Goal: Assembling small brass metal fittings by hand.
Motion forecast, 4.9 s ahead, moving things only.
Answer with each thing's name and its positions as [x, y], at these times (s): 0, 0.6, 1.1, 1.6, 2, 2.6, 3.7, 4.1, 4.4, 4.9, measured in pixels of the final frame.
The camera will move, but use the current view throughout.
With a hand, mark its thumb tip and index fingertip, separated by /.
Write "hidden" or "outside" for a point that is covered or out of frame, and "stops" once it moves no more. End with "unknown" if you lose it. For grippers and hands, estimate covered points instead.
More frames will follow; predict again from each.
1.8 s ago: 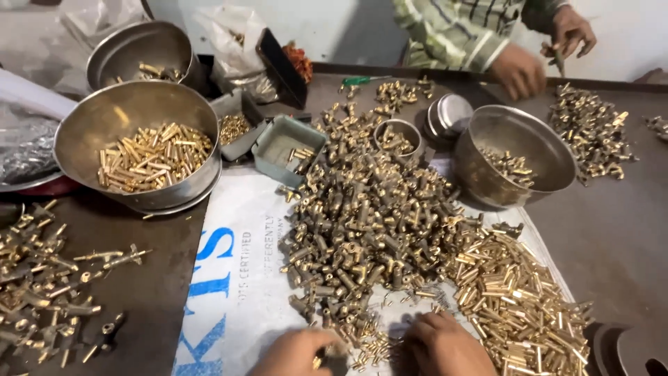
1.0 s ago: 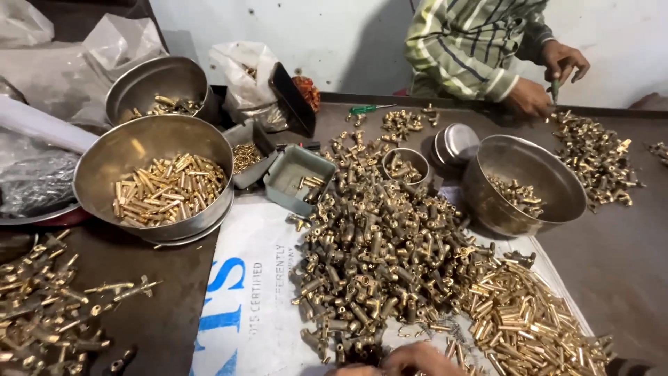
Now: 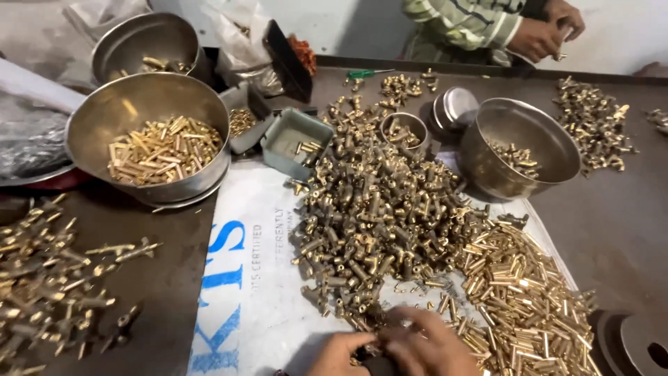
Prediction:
brass valve fitting: [365, 352] [360, 352] [359, 354] [360, 353] [352, 364] [341, 356] [345, 368] [221, 326] [131, 296] [131, 296]
left hand: [375, 370]/[387, 347] [372, 363]/[376, 353] [371, 367]/[376, 353] [371, 373]/[385, 363] [361, 336]/[373, 350] [346, 312]/[362, 346] [355, 327]/[371, 343] [224, 310]/[219, 291] [305, 325]/[319, 298] [291, 312]/[297, 284]
right hand: [400, 341]/[398, 326] [430, 311]/[433, 299] [395, 347]/[390, 335] [389, 353]/[375, 332] [414, 305]/[408, 292] [408, 309]/[415, 296] [368, 360]/[371, 347] [395, 351]/[397, 340] [394, 332]/[396, 321] [386, 328]/[381, 313]

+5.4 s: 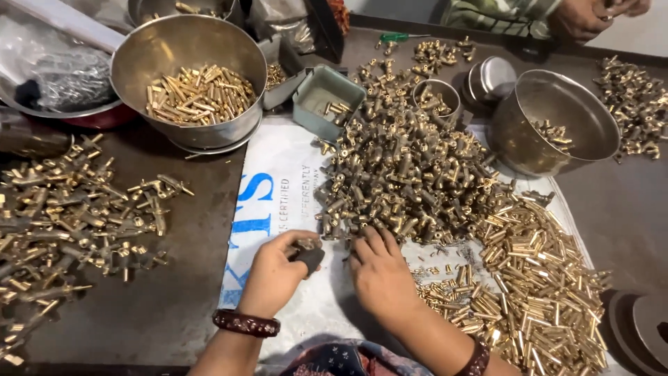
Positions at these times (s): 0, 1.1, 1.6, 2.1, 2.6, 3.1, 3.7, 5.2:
brass valve fitting: [306, 245] [408, 311] [395, 287] [401, 296] [400, 308] [383, 309] [376, 303] [375, 294]
left hand: [313, 258]/[319, 239] [414, 334]/[420, 323] [406, 303]/[418, 289] [396, 317]/[410, 305] [413, 326]/[414, 322] [396, 291]/[400, 309] [384, 277]/[394, 297] [377, 274]/[393, 288]
right hand: [356, 270]/[358, 259] [414, 315]/[431, 313] [467, 277]/[476, 270] [434, 295]/[430, 284] [424, 300]/[415, 294] [433, 298]/[436, 275] [408, 307]/[409, 296] [438, 244]/[445, 233]

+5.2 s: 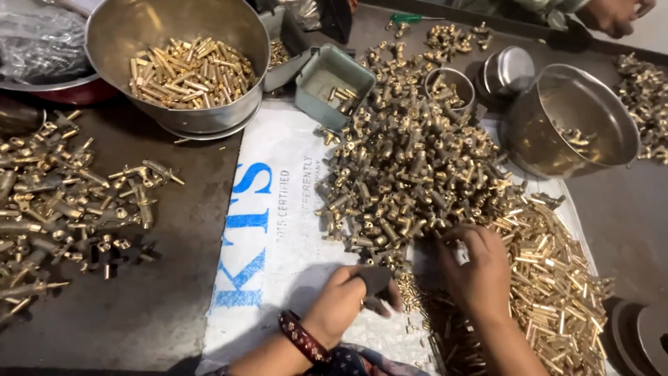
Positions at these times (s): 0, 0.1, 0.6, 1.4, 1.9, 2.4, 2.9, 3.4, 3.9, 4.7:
brass valve fitting: [374, 299] [374, 303] [378, 286] [388, 291] [388, 302] [383, 295] [383, 293] [384, 292] [388, 297] [387, 310]
left hand: [378, 276]/[394, 293] [379, 276]/[397, 285] [390, 298]/[401, 284] [387, 314]/[407, 300] [389, 321]/[411, 306] [387, 313]/[405, 302] [386, 310]/[400, 300] [383, 314]/[402, 301] [385, 318]/[399, 300] [400, 327]/[408, 325]
right hand: [442, 247]/[451, 236] [443, 267]/[448, 252] [429, 285]/[428, 272] [433, 298]/[432, 282] [437, 289]/[434, 282] [491, 302]/[503, 289] [475, 290]/[487, 279] [419, 298]/[417, 285] [416, 296]/[411, 284] [408, 307]/[405, 294]

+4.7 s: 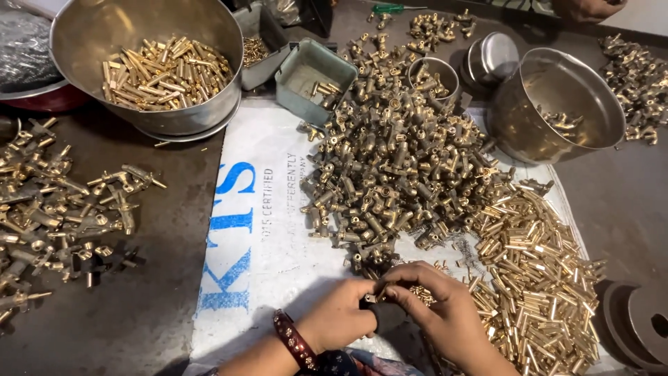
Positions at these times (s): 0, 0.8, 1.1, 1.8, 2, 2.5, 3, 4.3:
left hand: [388, 314]/[396, 312] [378, 311]/[380, 299] [377, 311]/[379, 298] [391, 324]/[397, 316] [391, 320]/[394, 318] [393, 321]/[393, 323] [388, 320]/[393, 318] [383, 294]/[390, 304]
right hand: [393, 294]/[390, 281] [394, 293]/[396, 281] [392, 293]/[394, 283] [394, 298]/[388, 287] [397, 300]/[389, 286] [390, 300]/[394, 291] [392, 294]/[394, 287] [452, 270]/[452, 258]

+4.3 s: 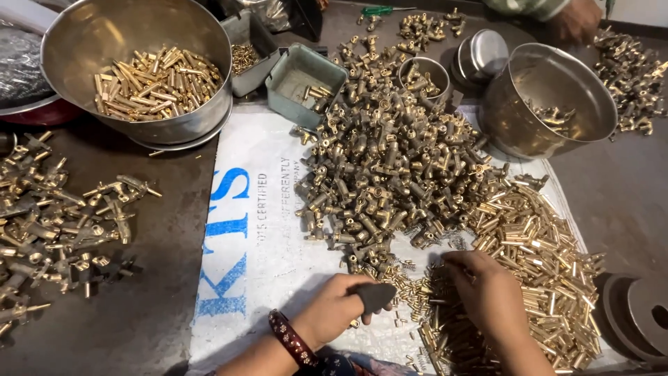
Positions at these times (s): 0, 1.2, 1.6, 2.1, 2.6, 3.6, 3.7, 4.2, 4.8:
brass valve fitting: [365, 310] [367, 298] [366, 297] [365, 294] [355, 304] stops
left hand: [380, 295]/[388, 306] [377, 306]/[382, 299] [375, 308]/[378, 300] [376, 302]/[381, 298] [363, 270]/[380, 281] [363, 270]/[373, 276] [364, 272]/[373, 279] [361, 271]/[364, 266] [360, 269]/[370, 265]
right hand: [449, 269]/[449, 257] [442, 267]/[447, 256] [441, 266]/[447, 255] [446, 262]/[450, 255] [389, 278]/[392, 267] [382, 295]/[383, 282] [382, 297]/[383, 283] [378, 294]/[387, 272] [379, 290]/[384, 273]

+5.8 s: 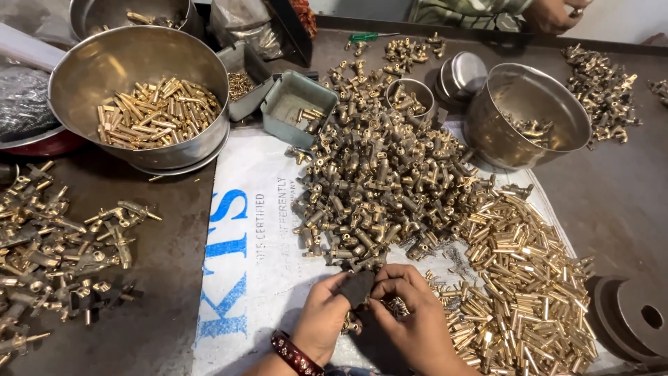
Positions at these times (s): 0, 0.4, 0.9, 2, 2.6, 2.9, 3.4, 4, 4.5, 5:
brass valve fitting: [355, 317] [353, 321] [337, 303] hidden hidden hidden hidden hidden hidden hidden
brass valve fitting: hidden hidden hidden [306, 234] [346, 286] [371, 300] [374, 305] [369, 302] [334, 263] [354, 279]
left hand: [359, 286]/[369, 284] [362, 291]/[373, 289] [339, 271]/[354, 282] [291, 256]/[303, 228] [359, 298]/[369, 285] [380, 325]/[390, 298] [386, 330]/[394, 308] [376, 321]/[379, 302] [343, 280]/[352, 256] [356, 296]/[365, 274]
right hand: [374, 305]/[381, 295] [373, 311]/[384, 298] [384, 312]/[391, 302] [432, 306]/[438, 299] [404, 293]/[402, 279] [400, 295]/[400, 277] [382, 309]/[392, 303] [385, 311]/[388, 306] [370, 300]/[378, 290] [393, 290]/[388, 274]

